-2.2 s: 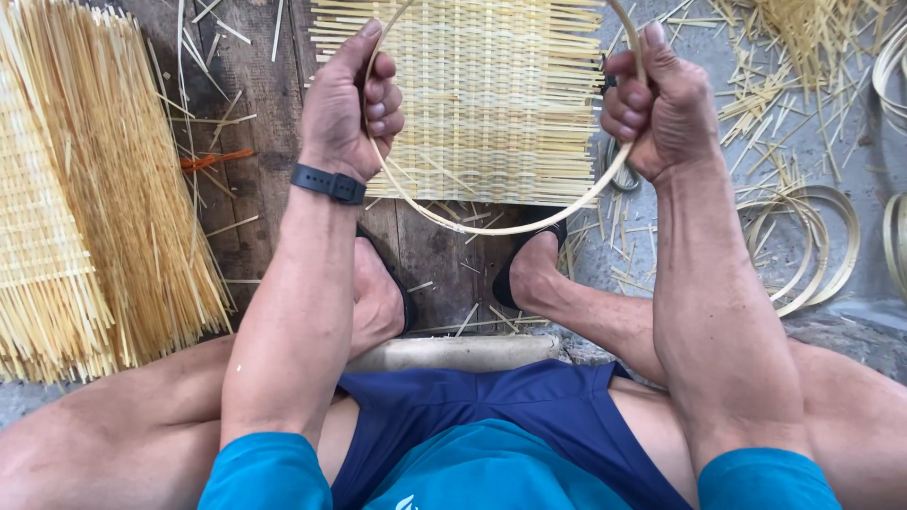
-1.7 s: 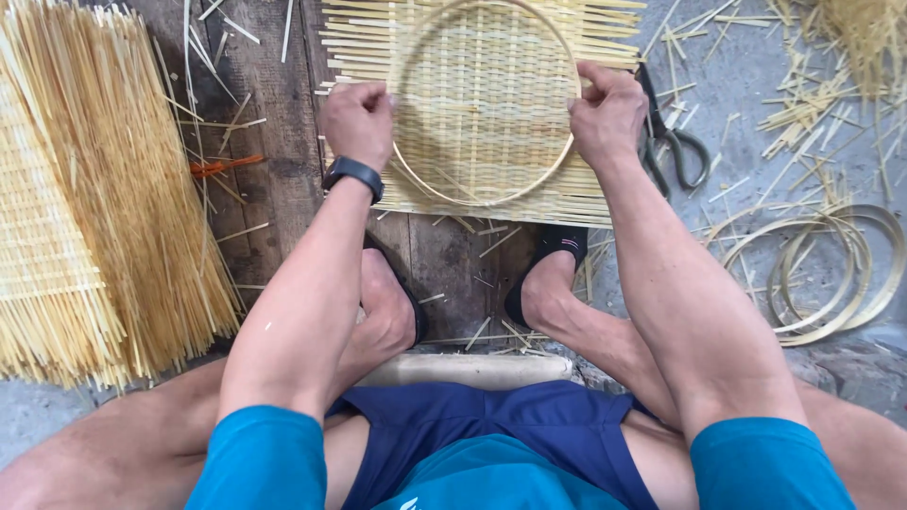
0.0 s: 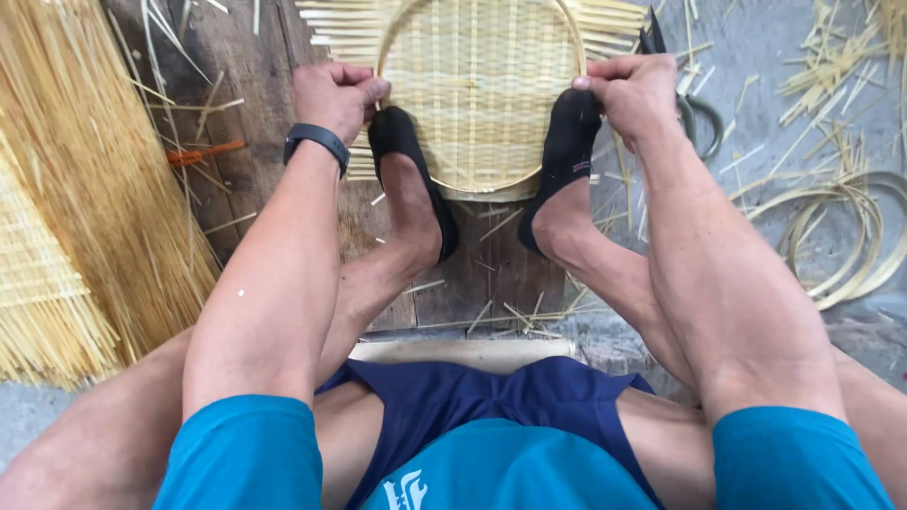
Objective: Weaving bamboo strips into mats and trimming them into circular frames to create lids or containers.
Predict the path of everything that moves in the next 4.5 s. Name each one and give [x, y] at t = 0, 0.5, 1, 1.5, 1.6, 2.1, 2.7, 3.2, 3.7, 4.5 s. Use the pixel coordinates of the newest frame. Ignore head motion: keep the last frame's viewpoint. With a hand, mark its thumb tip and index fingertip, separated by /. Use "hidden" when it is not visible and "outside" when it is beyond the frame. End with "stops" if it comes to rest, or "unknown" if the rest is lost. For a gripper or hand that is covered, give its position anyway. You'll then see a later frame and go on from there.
bamboo hoop: [480, 85] [504, 59] [501, 58] [475, 61] [474, 80] [473, 80] [462, 59] outside [480, 81] [474, 69]
woven bamboo mat: [479, 85] [494, 33] [498, 33] [470, 18] [469, 38] [476, 57] [464, 37] outside [519, 56] [498, 48]
large gray-handled scissors: [687, 106] [687, 106] [687, 106] [687, 106] [687, 106] [687, 106] [687, 106] [687, 106] [622, 104] [662, 102]
right hand: [580, 82]/[586, 71] [441, 181]/[438, 103] [438, 176]/[432, 104] outside outside outside/[540, 2] outside/[539, 23] [882, 20]/[885, 44] [620, 153]/[649, 125] [611, 135]/[637, 145]

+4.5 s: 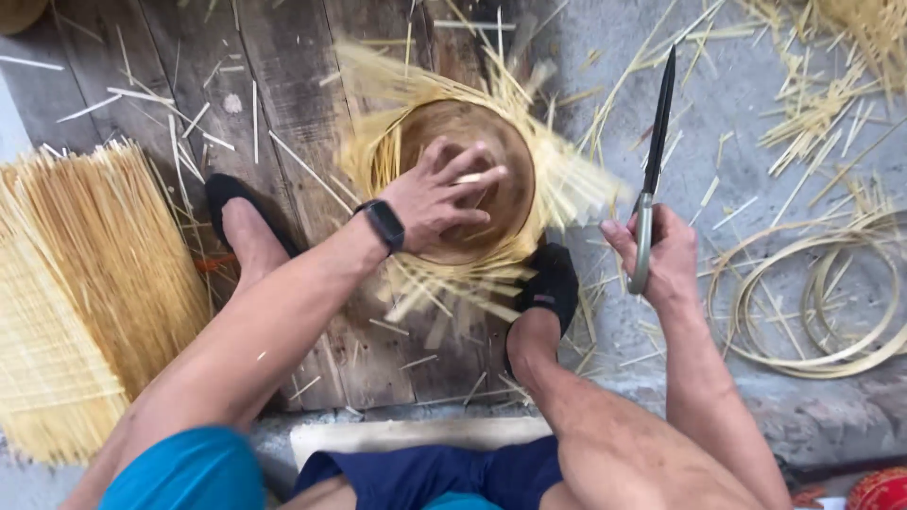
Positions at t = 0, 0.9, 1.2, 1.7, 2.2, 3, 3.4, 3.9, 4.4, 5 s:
bamboo hoop: [458, 181] [448, 189] [453, 194] [451, 193] [455, 201] stops
woven bamboo mat: [461, 181] [447, 182] [453, 189] [445, 182] [444, 192] [437, 181] [435, 187] [439, 187] [443, 184] [432, 178]
round wooden mold: [462, 180] [452, 189] [458, 194] [454, 193] [458, 201] stops
large gray-handled scissors: [649, 191] [622, 220] [596, 223] [568, 186] [572, 172] [569, 153] [548, 173] [553, 170] [563, 176] [564, 169]
left hand: [437, 243]/[484, 215] [481, 232]/[474, 150] [487, 235]/[493, 164] [497, 225]/[468, 162] [491, 241]/[486, 174] [494, 195]/[412, 158] [494, 202]/[428, 155] [495, 209]/[441, 150] [487, 234]/[465, 159] [470, 235]/[436, 153]
right hand: [599, 228]/[632, 232] [593, 243]/[610, 254] [579, 245]/[611, 243] [591, 198]/[605, 193] [581, 188]/[612, 186] [567, 179]/[619, 155] [570, 190]/[595, 177] [579, 175]/[597, 179] [592, 179]/[607, 183] [578, 170]/[607, 185]

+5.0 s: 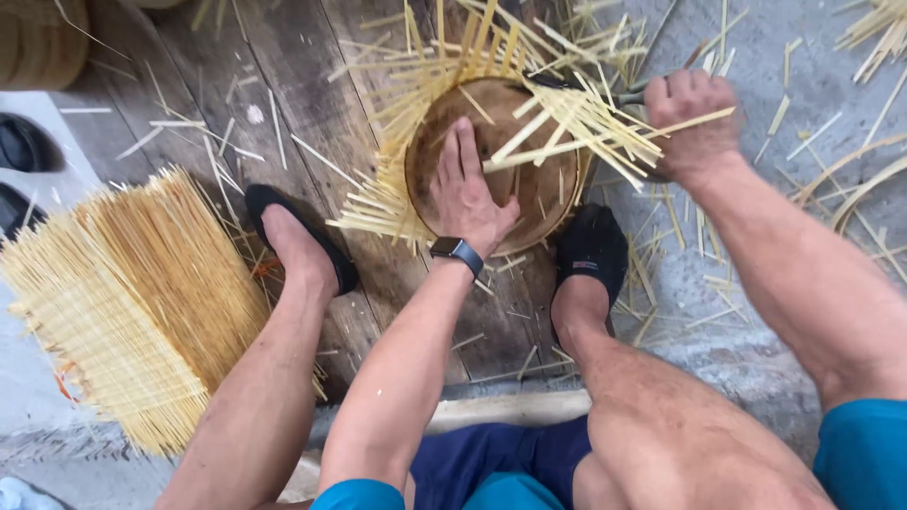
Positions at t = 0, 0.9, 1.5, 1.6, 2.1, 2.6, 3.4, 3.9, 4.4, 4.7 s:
woven bamboo mat: [461, 142] [472, 143] [483, 140] [485, 142] [493, 132] [492, 155] hidden hidden hidden hidden
large gray-handled scissors: [616, 99] [601, 101] [596, 89] [600, 101] [615, 90] [628, 101] [559, 92] [564, 87] [569, 93] [629, 107]
left hand: [512, 196]/[458, 114] [492, 216]/[517, 128] [485, 214]/[539, 147] [487, 218]/[539, 150] [539, 173]/[452, 115] [533, 191]/[483, 110] [517, 224]/[532, 140] [518, 217]/[504, 123] [503, 227]/[525, 136] [497, 229]/[524, 144]
right hand: [632, 98]/[671, 110] [625, 106]/[670, 88] [638, 88]/[647, 82] [647, 99]/[659, 103] [633, 92]/[661, 106] [645, 87]/[667, 102] [647, 93]/[653, 91] [643, 90]/[663, 83] [622, 95]/[642, 75] [671, 109]/[691, 120]

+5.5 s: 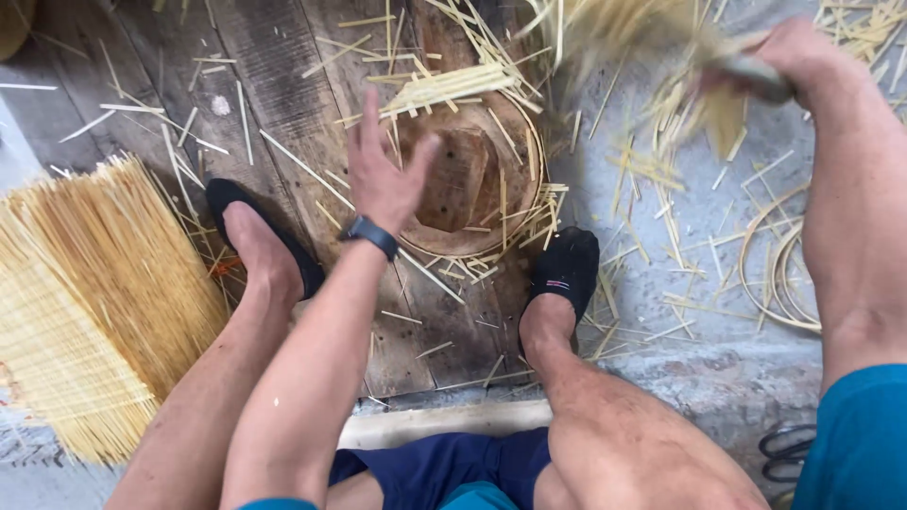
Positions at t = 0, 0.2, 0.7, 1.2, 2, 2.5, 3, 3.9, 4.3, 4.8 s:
bamboo hoop: [453, 170] [453, 170] [462, 154] [463, 154] [476, 176] [478, 165] [470, 162] [445, 138] [312, 142] [445, 149]
woven bamboo mat: hidden hidden hidden hidden hidden hidden hidden [449, 140] [312, 142] [445, 149]
round wooden mold: [453, 173] [453, 173] [453, 173] [461, 162] [476, 176] [478, 165] [470, 161] [545, 159] [497, 162] [454, 167]
large gray-handled scissors: [737, 68] [750, 44] [700, 114] stops
left hand: [443, 149]/[376, 82] [398, 94]/[391, 55] [492, 65]/[477, 48] [523, 88]/[510, 73] [397, 142]/[390, 139] [428, 220]/[439, 222] [453, 241]/[456, 234] [364, 163]/[369, 124] [154, 139]/[194, 121] [366, 114]/[348, 102]
right hand: [705, 80]/[728, 66] [720, 52]/[755, 52] [578, 166]/[587, 150] [540, 173]/[549, 180] [549, 199]/[557, 200] [547, 210]/[551, 215] [549, 226]/[558, 242] [554, 219]/[599, 134] [575, 174]/[540, 158] [572, 216]/[572, 210]

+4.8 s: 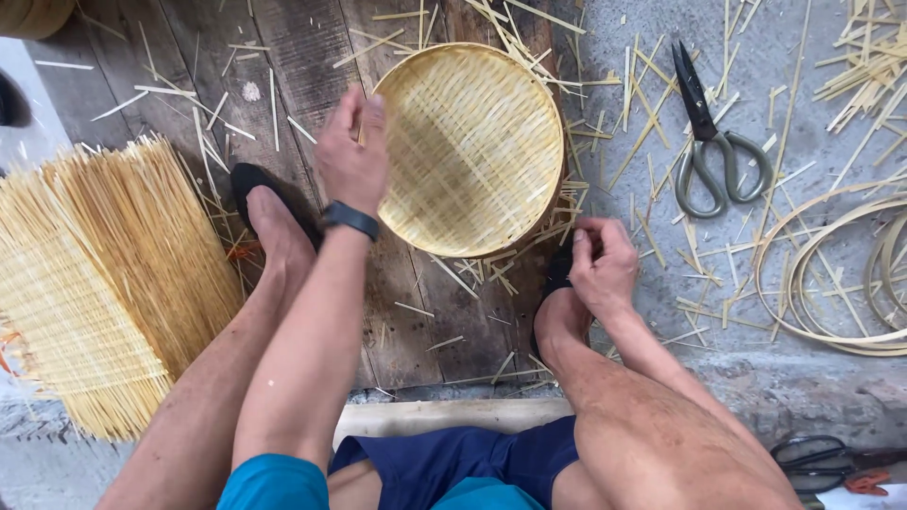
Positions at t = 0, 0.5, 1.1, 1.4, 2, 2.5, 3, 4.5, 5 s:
bamboo hoop: [465, 149] [479, 87] outside outside hidden hidden hidden hidden hidden
woven bamboo mat: [465, 149] [479, 87] outside outside hidden hidden hidden hidden hidden
woven bamboo mat: hidden hidden hidden hidden [84, 304] [337, 177] [511, 171] [486, 142] [474, 219]
bamboo hoop: hidden hidden hidden hidden hidden hidden hidden outside [691, 167]
left hand: [391, 107]/[375, 95] [444, 193]/[471, 172] outside outside [151, 307]/[115, 303] [369, 279]/[362, 253] [486, 238]/[439, 192] [505, 262]/[514, 179] [447, 131]/[501, 106]
right hand: [582, 229]/[582, 223] [574, 234]/[572, 227] [575, 240]/[575, 230] [576, 241]/[576, 235] [575, 223]/[580, 227] [625, 201]/[600, 202] [659, 205]/[667, 182] [861, 291]/[863, 299] outside

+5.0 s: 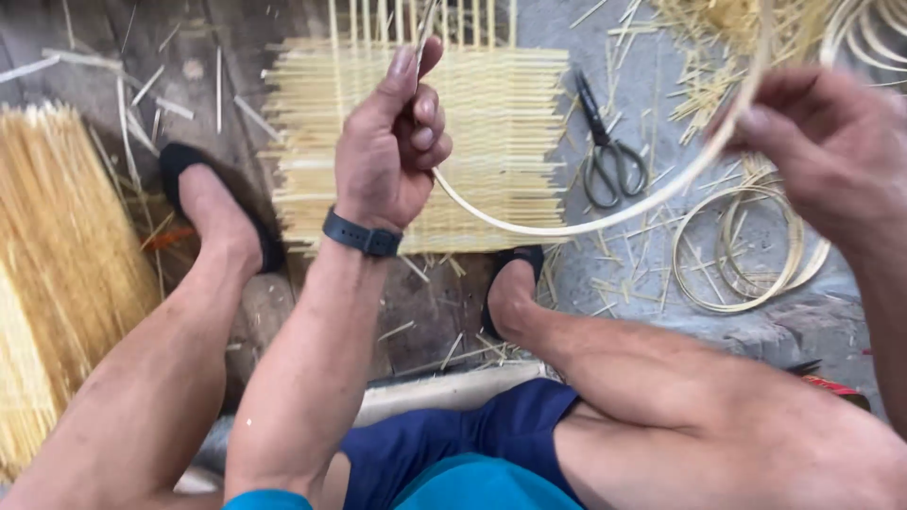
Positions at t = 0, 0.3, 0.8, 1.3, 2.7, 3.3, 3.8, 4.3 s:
bamboo hoop: [588, 92] [533, 210] [521, 265] [454, 131] [435, 156] [442, 166] [434, 180] [443, 153]
left hand: [403, 63]/[444, 54] [390, 93]/[451, 141] [373, 93]/[413, 187] [301, 87]/[332, 110] [353, 162]/[346, 154] [361, 171]/[352, 166] [352, 191]/[344, 186] [409, 67]/[397, 84]
right hand: [749, 123]/[743, 108] [489, 121]/[496, 92] [439, 173]/[435, 173] [608, 54]/[572, 96] [517, 135]/[521, 126] [518, 143]/[525, 138] [509, 162]/[513, 156] [405, 251]/[393, 206]

